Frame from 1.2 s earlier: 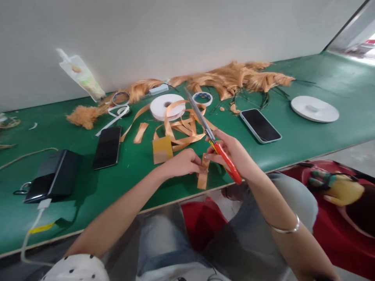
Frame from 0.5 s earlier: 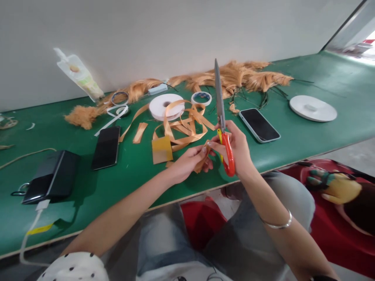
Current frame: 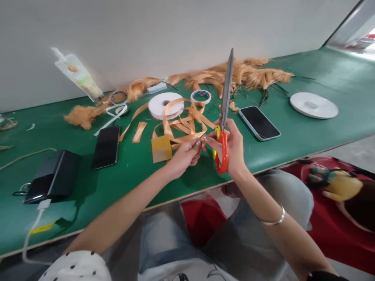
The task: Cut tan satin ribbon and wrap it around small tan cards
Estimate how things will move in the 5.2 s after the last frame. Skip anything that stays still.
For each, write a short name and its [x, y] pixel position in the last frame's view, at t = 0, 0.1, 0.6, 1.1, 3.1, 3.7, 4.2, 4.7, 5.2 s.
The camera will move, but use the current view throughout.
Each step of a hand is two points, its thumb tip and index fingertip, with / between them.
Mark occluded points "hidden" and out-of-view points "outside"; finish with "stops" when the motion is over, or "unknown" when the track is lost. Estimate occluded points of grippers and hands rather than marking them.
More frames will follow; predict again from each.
red and yellow handled scissors: [223, 129] [223, 129] [230, 145] [221, 154] hidden [214, 152] [232, 142] [233, 146] [233, 146]
bundle of cut tan ribbon strips: [198, 143] [193, 140] [171, 130] [169, 127] [181, 126] [179, 127] [174, 120] [138, 115] [141, 125]
left hand: [202, 139]/[203, 149] [196, 135]/[197, 146] [172, 119]/[176, 123] [169, 116]/[173, 120] [187, 122]/[186, 136] [187, 123]/[185, 136] [178, 119]/[180, 131] [137, 116]/[142, 119] [143, 124]/[141, 124]
right hand: [204, 138]/[215, 126] [205, 139]/[215, 126] [226, 155]/[217, 144] [228, 163]/[206, 156] unknown

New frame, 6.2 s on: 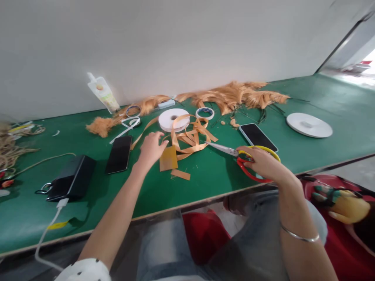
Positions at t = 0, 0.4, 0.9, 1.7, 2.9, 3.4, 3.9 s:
red and yellow handled scissors: [237, 153] [238, 144] [232, 142] stops
small tan card: [168, 158] [167, 158] [156, 148] [157, 149] [167, 144] [161, 144] [171, 148]
short tan ribbon piece: [181, 175] [181, 175] [177, 173] [224, 127] stops
left hand: [165, 141]/[163, 136] [171, 154]/[165, 146] [158, 140]/[152, 137] [165, 142]/[163, 140] [174, 147]/[170, 135] [172, 151]/[159, 137] [179, 158]/[168, 145]
right hand: [247, 161]/[236, 151] [237, 150]/[240, 141] [181, 178]/[173, 177] [212, 136]/[208, 134] [199, 162]/[196, 161] [188, 173]/[180, 177] [178, 158]/[181, 161]

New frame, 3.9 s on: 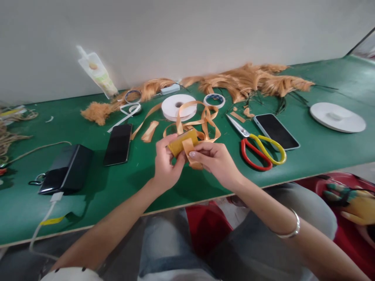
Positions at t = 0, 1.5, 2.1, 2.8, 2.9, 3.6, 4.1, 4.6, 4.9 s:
small tan card: [183, 144] [173, 142] [171, 143] [171, 143] [172, 143] [188, 161] [189, 161] [191, 163] [198, 170]
long tan satin ribbon: [200, 128] [200, 129] [198, 131] [198, 132] [198, 132] [193, 126] stops
left hand: [187, 153]/[173, 136] [164, 131]/[166, 135] [163, 130]/[165, 135] [162, 130]/[161, 133] [163, 130]/[162, 135] [191, 149]/[185, 155] [194, 151]/[192, 153] [186, 144]/[189, 138] [190, 157]/[196, 154]
right hand: [187, 153]/[190, 157] [179, 162]/[182, 168] [178, 163]/[179, 169] [177, 163]/[181, 170] [181, 163]/[180, 168] [197, 140]/[194, 144] [194, 149]/[196, 147] [197, 147]/[201, 145] [199, 149]/[204, 145]

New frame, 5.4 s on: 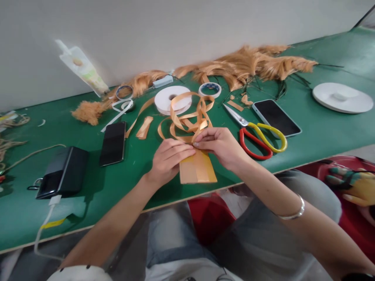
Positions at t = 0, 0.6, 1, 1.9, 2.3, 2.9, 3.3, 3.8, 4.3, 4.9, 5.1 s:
small tan card: [197, 165] [196, 150] [194, 145] [194, 147] [197, 146] [198, 156] [193, 146] [193, 147] [198, 159] [193, 145] [193, 147]
left hand: [189, 156]/[198, 152] [189, 151]/[193, 152] [189, 151]/[192, 152] [195, 155]/[195, 152] [182, 144]/[187, 136] [192, 154]/[197, 155] [189, 151]/[193, 150] [192, 151]/[187, 153] [189, 152]/[197, 149] [188, 148]/[190, 150] [187, 149]/[190, 151]
right hand: [192, 146]/[196, 142] [196, 143]/[195, 138] [200, 131]/[198, 130] [203, 134]/[194, 137] [202, 130]/[205, 127] [192, 144]/[194, 140] [198, 136]/[195, 131] [198, 137]/[194, 134] [196, 138]/[198, 134] [197, 137]/[201, 133] [199, 138]/[201, 134]

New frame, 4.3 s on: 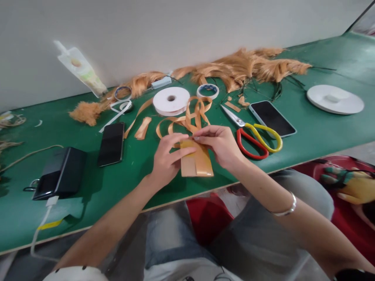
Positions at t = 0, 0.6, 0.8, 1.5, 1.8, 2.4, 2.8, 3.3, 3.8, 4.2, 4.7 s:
small tan card: [196, 158] [191, 145] [191, 147] [193, 150] [194, 161] [193, 151] [192, 148] [190, 148] [197, 154] [197, 160] [192, 148]
left hand: [187, 152]/[195, 149] [186, 148]/[189, 150] [186, 149]/[188, 151] [185, 145]/[188, 146] [188, 155]/[199, 150] [189, 152]/[195, 148] [188, 152]/[189, 144] [190, 152]/[191, 148] [186, 150]/[191, 139] [187, 154]/[196, 152] [190, 150]/[190, 151]
right hand: [194, 139]/[196, 135] [195, 137]/[199, 133] [197, 138]/[199, 134] [198, 133]/[199, 129] [194, 138]/[196, 135] [193, 140]/[195, 137] [196, 138]/[197, 136] [193, 139]/[194, 134] [197, 133]/[201, 129] [191, 141]/[194, 137] [196, 137]/[199, 133]

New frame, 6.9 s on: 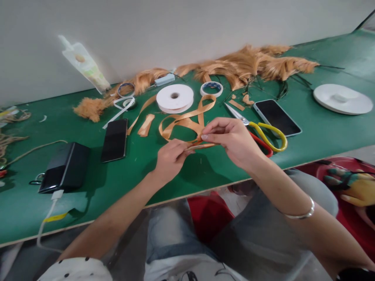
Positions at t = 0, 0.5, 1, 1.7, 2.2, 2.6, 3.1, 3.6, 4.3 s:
small tan card: [198, 147] [195, 142] [198, 142] [205, 163] [198, 148] [192, 143] [193, 143] [202, 149] [201, 150]
left hand: [192, 148]/[194, 150] [192, 145]/[192, 148] [192, 146]/[190, 146] [192, 157]/[205, 156] [189, 148]/[194, 148] [189, 144]/[192, 145] [194, 144]/[190, 149] [185, 145]/[192, 132] [197, 152]/[199, 152]
right hand: [200, 138]/[205, 135] [203, 136]/[208, 133] [204, 133]/[208, 129] [198, 139]/[202, 136] [200, 139]/[205, 137] [200, 139]/[204, 138] [202, 137]/[198, 138] [207, 128]/[213, 124] [202, 136]/[211, 131]

